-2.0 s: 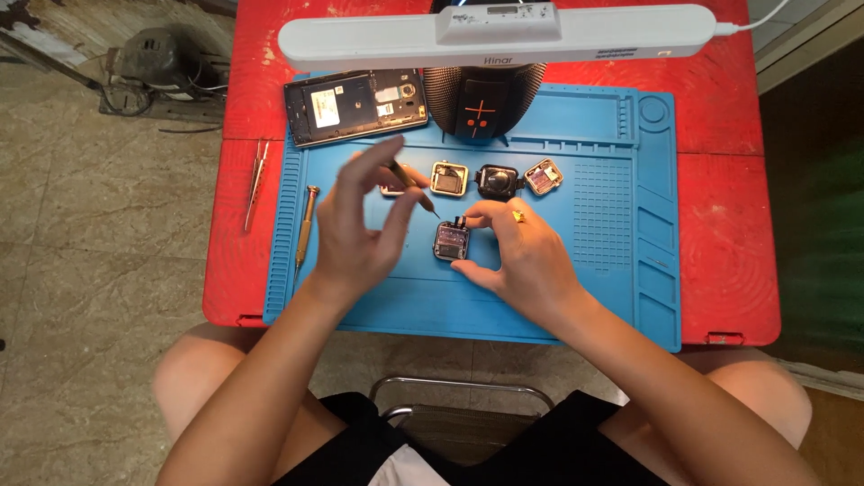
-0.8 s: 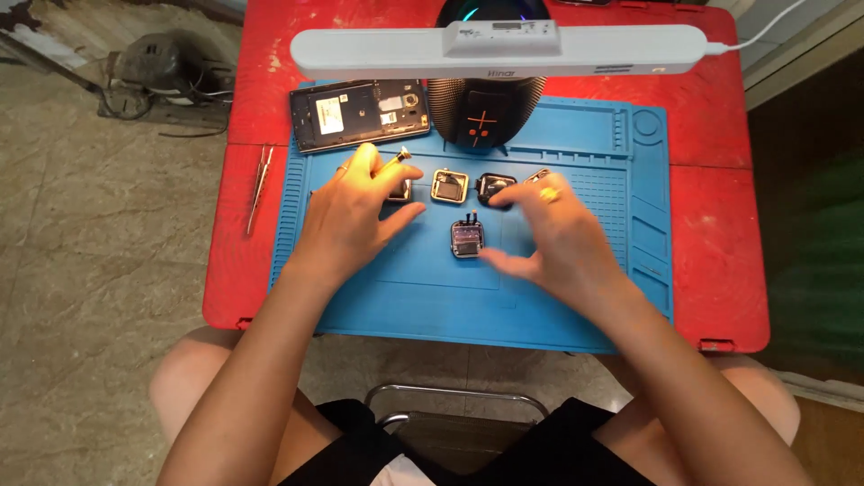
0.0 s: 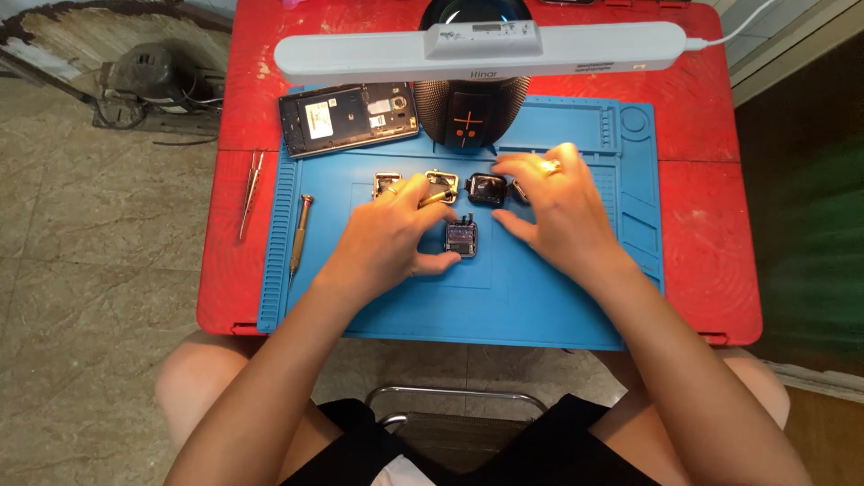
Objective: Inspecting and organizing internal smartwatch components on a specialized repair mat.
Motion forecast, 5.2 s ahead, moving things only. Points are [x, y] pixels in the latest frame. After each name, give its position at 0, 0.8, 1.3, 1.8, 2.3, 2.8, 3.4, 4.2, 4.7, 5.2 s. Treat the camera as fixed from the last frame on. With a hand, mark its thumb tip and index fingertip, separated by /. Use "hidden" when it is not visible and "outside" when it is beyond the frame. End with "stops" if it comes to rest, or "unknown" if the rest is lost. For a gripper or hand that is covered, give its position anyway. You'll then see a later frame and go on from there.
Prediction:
gold precision screwdriver: [428, 200] [456, 185] [399, 154] [374, 158] [436, 213] [395, 163] [436, 204] [329, 163] [386, 199] [352, 183]
watch module with black flex cable: [462, 239] [478, 212] [478, 197] stops
black smartwatch body: [487, 189] [523, 188] [485, 226] [444, 250] [449, 254] [424, 207] [458, 241] [534, 205] stops
rose-gold watch case with circuit board: [520, 192] [520, 192] [520, 192] [520, 192] [525, 185] [495, 230] [440, 253] stops
left hand: [456, 258]/[445, 223] [472, 230]/[458, 199] [429, 197]/[424, 173] [369, 193]/[398, 181] [442, 274]/[429, 239] [425, 225]/[411, 196] [449, 256]/[438, 231] [355, 178]/[374, 137] [400, 210]/[391, 154] [367, 189]/[364, 144]
right hand: [504, 213]/[499, 171] [524, 203]/[532, 177] [490, 239]/[489, 214] [461, 263]/[458, 230] [529, 211]/[523, 170] [501, 247]/[500, 215] [455, 256]/[465, 213] [510, 207]/[516, 192] [449, 261]/[446, 236] [450, 261]/[447, 237]

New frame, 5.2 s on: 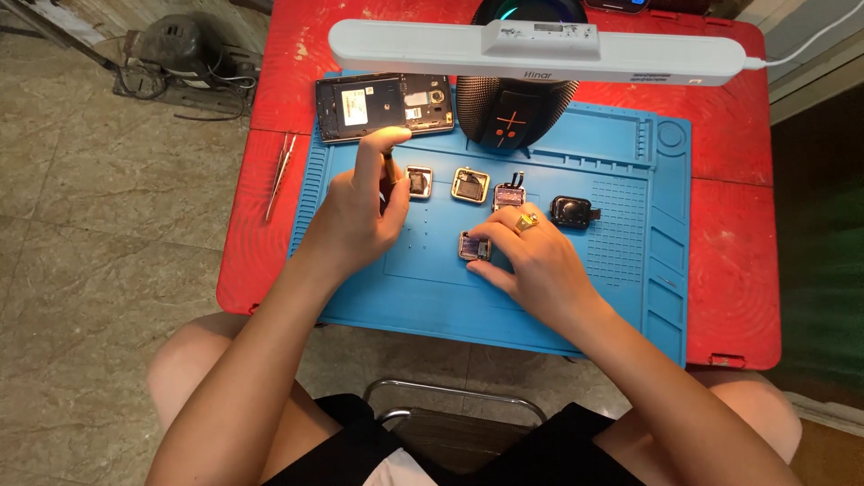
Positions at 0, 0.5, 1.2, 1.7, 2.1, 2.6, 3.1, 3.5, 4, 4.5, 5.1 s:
gold precision screwdriver: [389, 173] [424, 196] [449, 207] [448, 213] [446, 215] [448, 218] [448, 220] [438, 207] [448, 226] [452, 224] hidden
left hand: [402, 180]/[406, 135] [448, 198]/[420, 142] [472, 212]/[447, 160] [470, 219]/[460, 173] [464, 220]/[459, 178] [463, 222]/[459, 179] [466, 227]/[460, 183] [456, 214]/[449, 175] [470, 225]/[473, 189] [471, 225]/[479, 192] [477, 227]/[506, 213]
right hand: [475, 260]/[476, 237] [466, 248]/[472, 233] [478, 248]/[485, 249] [479, 246]/[486, 250] [478, 246]/[487, 251] [479, 247]/[486, 249] [469, 253]/[482, 245] [475, 259]/[479, 246] [473, 258]/[480, 253] stops

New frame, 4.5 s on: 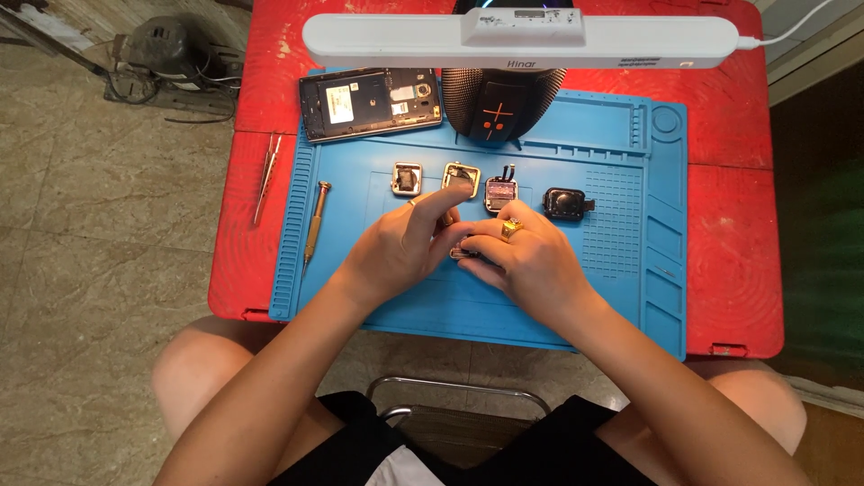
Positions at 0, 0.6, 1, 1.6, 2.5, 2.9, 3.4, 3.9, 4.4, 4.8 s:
left hand: [461, 222]/[467, 188] [465, 224]/[493, 209] [465, 226]/[499, 205] stops

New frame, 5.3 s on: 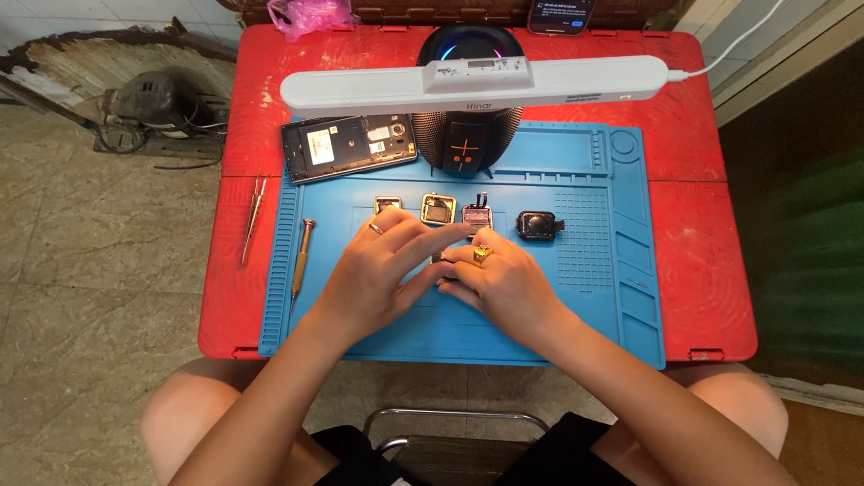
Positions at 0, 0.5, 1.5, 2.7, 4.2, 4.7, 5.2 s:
left hand: [445, 258]/[468, 226] [437, 253]/[466, 227] [446, 255]/[467, 226] [420, 248]/[432, 204] [406, 229]/[390, 180] [411, 236]/[403, 190] [411, 242]/[405, 196]
right hand: [444, 278]/[454, 276] [444, 278]/[455, 277] [444, 278]/[455, 277] [441, 277]/[445, 276] [439, 269]/[437, 268] [442, 271]/[445, 275] [446, 270]/[447, 277]

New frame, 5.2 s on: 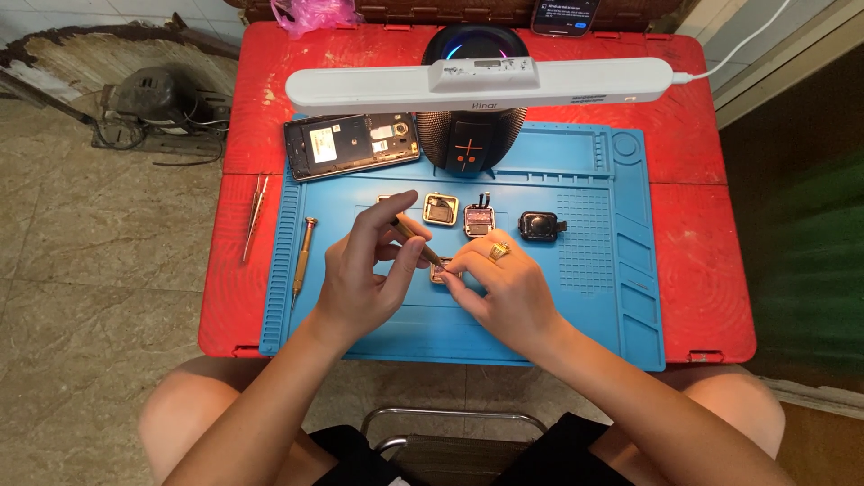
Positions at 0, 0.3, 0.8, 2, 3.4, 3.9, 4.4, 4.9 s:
left hand: [415, 241]/[410, 195] [431, 251]/[430, 213] [424, 243]/[414, 212] [428, 251]/[425, 232] [432, 251]/[436, 232] [436, 250]/[438, 235] [444, 257]/[458, 235] [445, 257]/[459, 232]
right hand: [449, 269]/[450, 276] [450, 268]/[452, 276] [449, 290]/[452, 268] [454, 280]/[453, 278] stops

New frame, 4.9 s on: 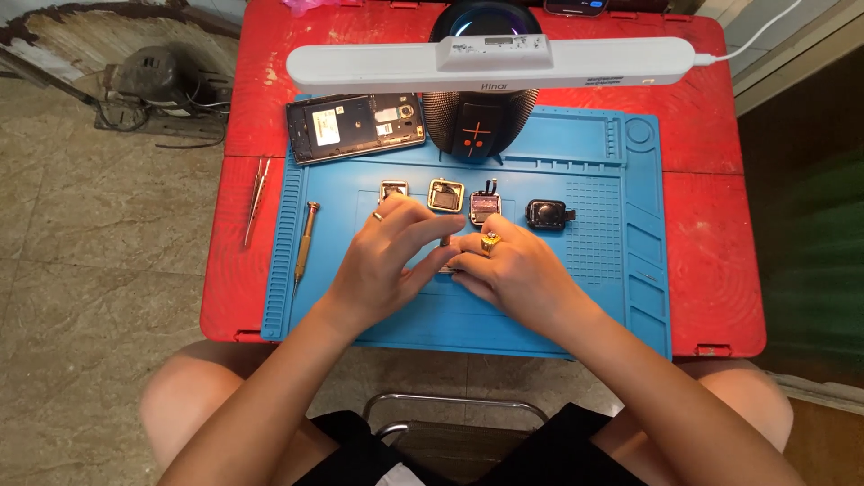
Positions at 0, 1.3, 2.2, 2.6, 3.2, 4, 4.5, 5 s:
left hand: [450, 245]/[466, 219] [450, 248]/[470, 230] [450, 248]/[472, 227] [449, 245]/[469, 222] [456, 248]/[479, 231] stops

